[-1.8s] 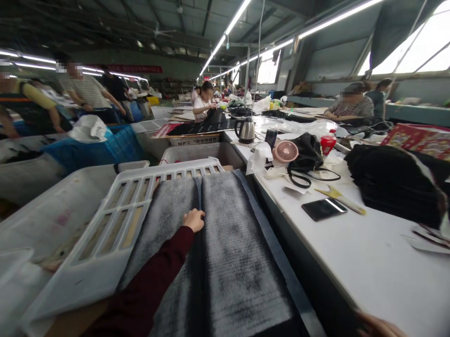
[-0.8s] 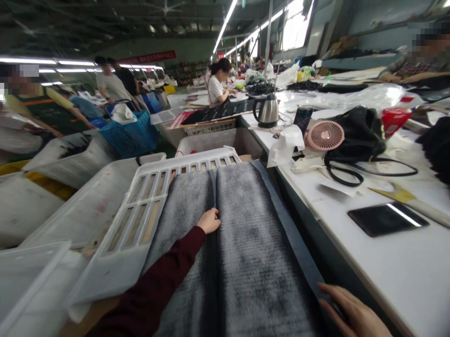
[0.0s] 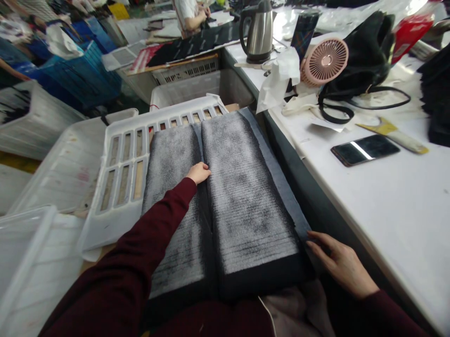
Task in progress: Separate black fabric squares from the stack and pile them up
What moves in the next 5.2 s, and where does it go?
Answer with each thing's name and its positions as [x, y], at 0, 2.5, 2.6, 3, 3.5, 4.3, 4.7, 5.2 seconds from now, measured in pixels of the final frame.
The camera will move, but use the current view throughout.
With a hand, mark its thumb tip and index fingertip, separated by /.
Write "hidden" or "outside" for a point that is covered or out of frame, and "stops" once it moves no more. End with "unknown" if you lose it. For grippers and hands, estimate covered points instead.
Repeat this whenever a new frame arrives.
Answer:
fanned stack of black fabric with grey glued edges: [252, 217] [247, 214] [245, 207] [245, 197] [244, 201] [248, 211] [248, 215] [246, 208]
left hand: [211, 170]/[208, 168] [219, 156]/[223, 157] [218, 156]/[223, 157] [219, 166]/[229, 162] [217, 167]/[224, 168] [219, 179]/[223, 180] [221, 209]/[226, 198] [222, 212]/[215, 205]

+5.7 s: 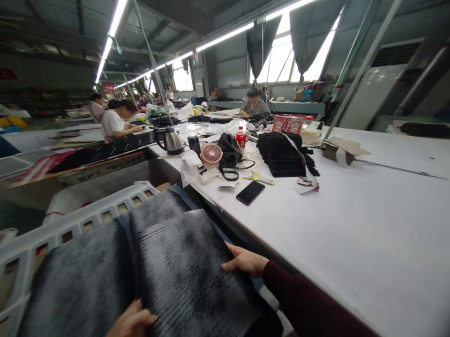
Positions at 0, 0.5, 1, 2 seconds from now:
fanned stack of black fabric with grey glued edges: [191, 281] [221, 286] [304, 223] [317, 222]
right hand: [224, 273]/[213, 245] [257, 275]/[243, 237] [354, 211]/[344, 199] [306, 282]/[306, 259]

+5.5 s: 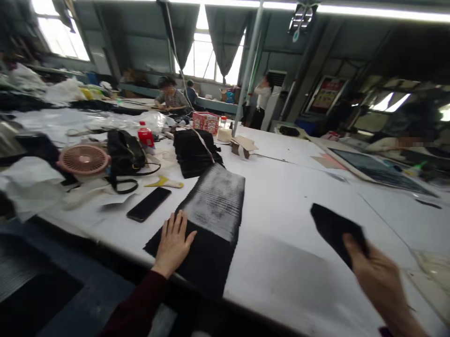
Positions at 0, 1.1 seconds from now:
left hand: [194, 232]/[187, 214] [270, 281]/[270, 264]

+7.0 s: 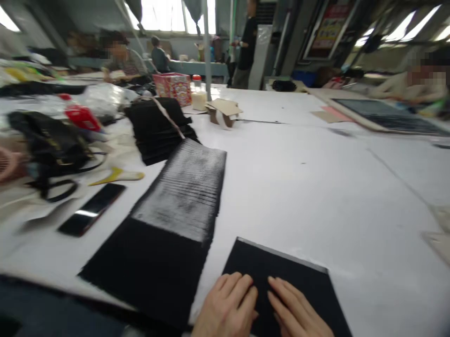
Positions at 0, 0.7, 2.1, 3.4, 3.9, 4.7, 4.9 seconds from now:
black fabric square: [278, 295] [273, 293] [268, 286] [258, 271] [256, 269] [269, 285] [272, 289]
left hand: [254, 303]/[258, 292] [240, 243]/[244, 236] [236, 243]/[242, 238] [233, 254]/[241, 242] [233, 254]/[239, 242] [230, 249]/[239, 240] [237, 254]/[247, 242]
right hand: [292, 316]/[274, 300] [274, 254]/[265, 247] [251, 243]/[242, 243] [252, 253]/[238, 240] [249, 252]/[238, 240] [253, 251]/[239, 244] [252, 251]/[241, 249]

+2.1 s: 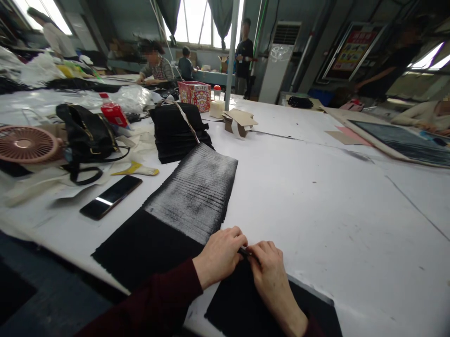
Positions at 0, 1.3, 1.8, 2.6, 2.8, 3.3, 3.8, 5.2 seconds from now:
black fabric square: [267, 304] [259, 286] [258, 283] [269, 303] [272, 308] [273, 314] [277, 317] [285, 323]
left hand: [239, 254]/[246, 249] [235, 264]/[244, 253] [235, 264]/[242, 253] [233, 258]/[243, 251] [239, 265]/[250, 254] [240, 270]/[252, 259] [242, 273]/[255, 259] [268, 293]/[284, 279]
right hand: [254, 255]/[245, 254] [254, 266]/[242, 250] [252, 265]/[242, 250] [255, 265]/[242, 255] [254, 264]/[243, 261] [261, 269]/[247, 256] [267, 274]/[253, 261] [305, 300]/[289, 293]

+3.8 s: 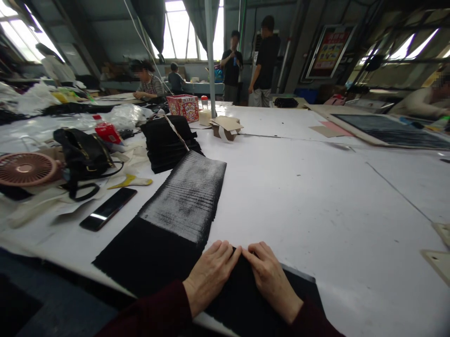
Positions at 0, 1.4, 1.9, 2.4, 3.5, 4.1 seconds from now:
black fabric square: [259, 295] [266, 300] [257, 282] [249, 266] [273, 317] [274, 313]
left hand: [229, 262]/[240, 248] [252, 276]/[266, 262] unknown
right hand: [251, 259]/[238, 250] [284, 278]/[270, 273] unknown

